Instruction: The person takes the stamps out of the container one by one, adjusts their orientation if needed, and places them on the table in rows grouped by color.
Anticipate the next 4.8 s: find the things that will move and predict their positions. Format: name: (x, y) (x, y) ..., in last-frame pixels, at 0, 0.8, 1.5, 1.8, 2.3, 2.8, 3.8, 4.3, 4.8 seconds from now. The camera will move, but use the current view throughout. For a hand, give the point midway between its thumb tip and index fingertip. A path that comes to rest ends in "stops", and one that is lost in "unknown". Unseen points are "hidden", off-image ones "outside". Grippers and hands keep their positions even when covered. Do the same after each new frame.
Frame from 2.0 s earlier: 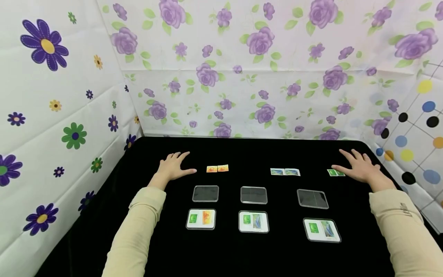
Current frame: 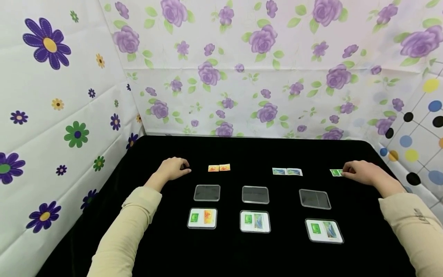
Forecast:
left hand: (188, 168) (187, 176) (184, 187) (188, 192) (189, 203) (191, 212) (192, 216) stops
right hand: (336, 173) (325, 177) (318, 184) (311, 186) (300, 190) (288, 195) (264, 201) (249, 211) (232, 214)

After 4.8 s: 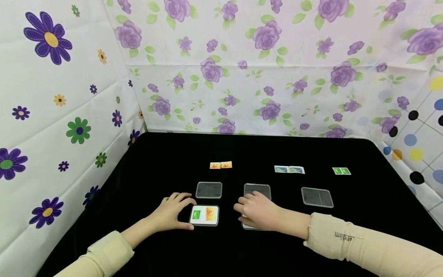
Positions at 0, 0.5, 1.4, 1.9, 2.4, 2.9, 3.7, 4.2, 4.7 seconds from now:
right hand: (234, 212) (217, 213) (203, 213) (198, 214) (195, 214) stops

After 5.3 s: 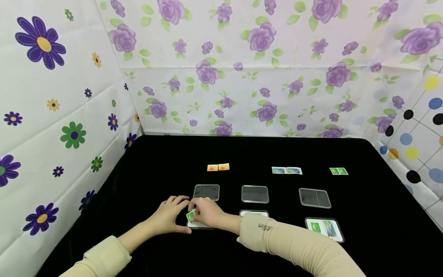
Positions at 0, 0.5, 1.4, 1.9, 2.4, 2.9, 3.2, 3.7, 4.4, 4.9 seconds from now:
green postage stamp: (191, 215) (192, 211) (206, 197) (217, 194) (233, 186) (258, 185) (272, 181) (296, 175) (318, 173) (330, 171)
right hand: (190, 213) (191, 210) (203, 194) (216, 189) (232, 183) (256, 182) (270, 178) (293, 173) (314, 170) (325, 168)

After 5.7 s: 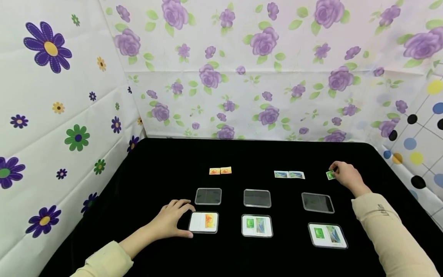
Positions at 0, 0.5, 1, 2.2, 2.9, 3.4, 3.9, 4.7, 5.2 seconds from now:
right hand: (326, 171) (326, 171) (325, 172) (326, 175) (325, 174) (327, 172) (320, 172) (293, 182) (278, 187)

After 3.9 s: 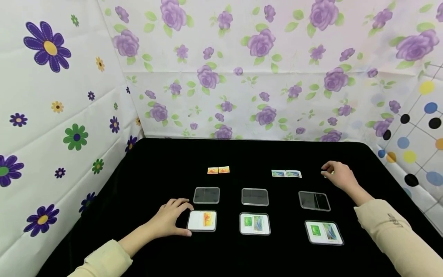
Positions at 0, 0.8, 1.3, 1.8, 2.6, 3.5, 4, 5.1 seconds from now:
right hand: (316, 170) (290, 181) (275, 185) (266, 189) (252, 197) (230, 208) (216, 211) (209, 216)

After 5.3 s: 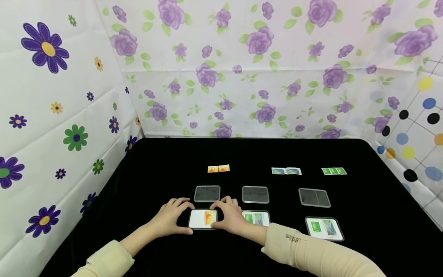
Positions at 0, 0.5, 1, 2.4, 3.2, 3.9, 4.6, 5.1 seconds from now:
orange postage stamp: (208, 218) (208, 218) (208, 218) (210, 217) (209, 218) (214, 214) (224, 199) (228, 195)
right hand: (209, 215) (209, 215) (210, 214) (212, 215) (212, 212) (216, 206) (226, 194) (229, 190)

